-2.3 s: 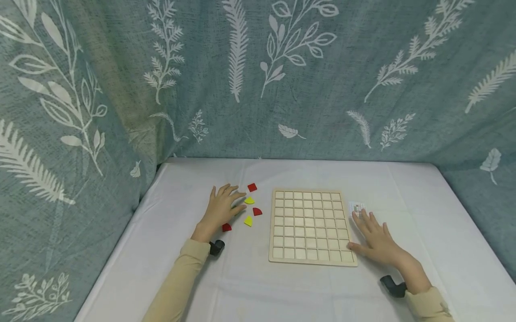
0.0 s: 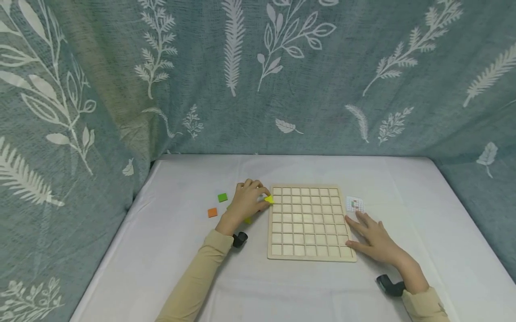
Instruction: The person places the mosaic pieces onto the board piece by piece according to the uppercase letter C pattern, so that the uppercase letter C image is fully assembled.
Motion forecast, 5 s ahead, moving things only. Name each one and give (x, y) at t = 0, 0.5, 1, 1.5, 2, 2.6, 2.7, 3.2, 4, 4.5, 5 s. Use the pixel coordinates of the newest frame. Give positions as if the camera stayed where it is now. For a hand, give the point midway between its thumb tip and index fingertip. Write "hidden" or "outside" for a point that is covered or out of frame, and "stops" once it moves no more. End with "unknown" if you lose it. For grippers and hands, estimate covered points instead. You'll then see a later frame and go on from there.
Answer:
yellow quarter-circle tile: (269, 199) (273, 198) (277, 198) (287, 199) (292, 199) (292, 199) (292, 199) (296, 200) stops
left hand: (260, 198) (264, 198) (269, 197) (277, 197) (282, 198) (281, 198) (281, 198) (285, 200) (287, 197) (285, 198) (271, 192)

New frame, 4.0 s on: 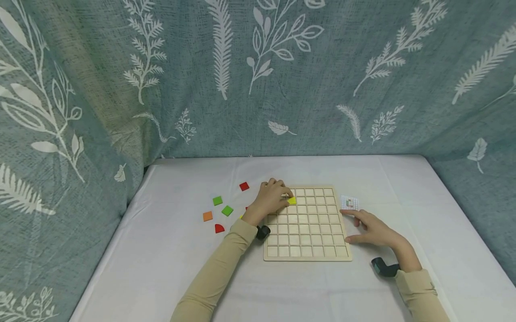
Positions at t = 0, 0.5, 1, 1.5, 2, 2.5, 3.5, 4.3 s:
red square tile: (244, 186) (244, 186) (244, 186) (244, 186) (244, 186) (244, 187) (252, 188) (271, 191)
left hand: (281, 199) (279, 199) (265, 194) (247, 188) (235, 186) (233, 186) (241, 186) (260, 191)

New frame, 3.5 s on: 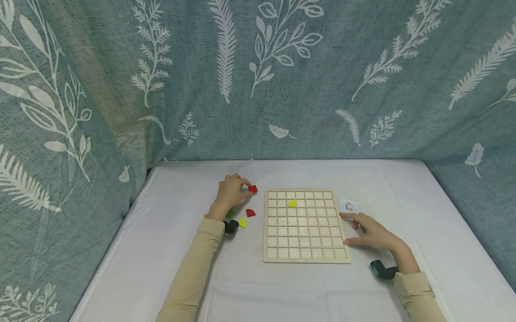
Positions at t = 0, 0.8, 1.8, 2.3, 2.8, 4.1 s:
red square tile: (253, 190) (272, 192) (296, 201) (300, 200) stops
left hand: (242, 188) (260, 193) (284, 198) stops

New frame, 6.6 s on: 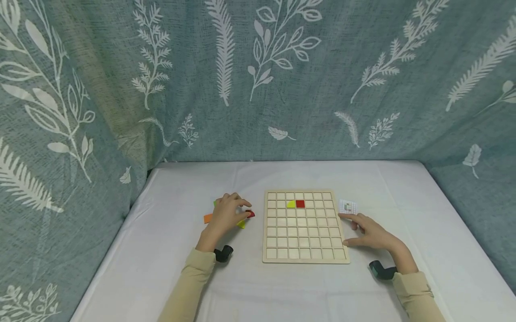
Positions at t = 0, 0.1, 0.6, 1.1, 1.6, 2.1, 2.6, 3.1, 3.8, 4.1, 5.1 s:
yellow quarter-circle tile: (242, 225) (242, 225) (240, 224) (243, 222) (254, 218) (269, 217) (280, 214) (289, 213) (302, 208) (304, 208) (309, 204)
left hand: (242, 209) (239, 212) (232, 221) (233, 220) (243, 217) (258, 215) (268, 213) (277, 211) (290, 208) (292, 206) (297, 203)

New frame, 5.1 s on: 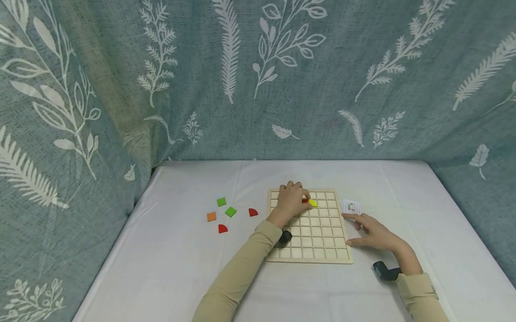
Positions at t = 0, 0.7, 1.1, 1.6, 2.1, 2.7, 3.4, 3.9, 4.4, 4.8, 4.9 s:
green square tile: (221, 201) (221, 201) (221, 201) (221, 201) (221, 201) (221, 201) (221, 201) (221, 202) (223, 200) (233, 199) (238, 200)
left hand: (300, 202) (295, 202) (286, 200) (269, 198) (254, 198) (238, 197) (217, 198) (210, 200) (212, 200) (222, 199) (226, 199)

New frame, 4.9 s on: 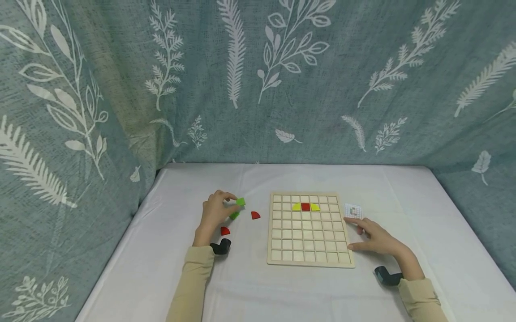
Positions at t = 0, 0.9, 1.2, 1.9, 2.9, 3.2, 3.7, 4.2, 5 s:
green square tile: (240, 202) (268, 209) (277, 212) (291, 214) (297, 215) stops
left hand: (229, 201) (256, 208) (264, 211) (279, 212) (284, 213) (283, 213) (270, 210) (255, 212) (234, 213)

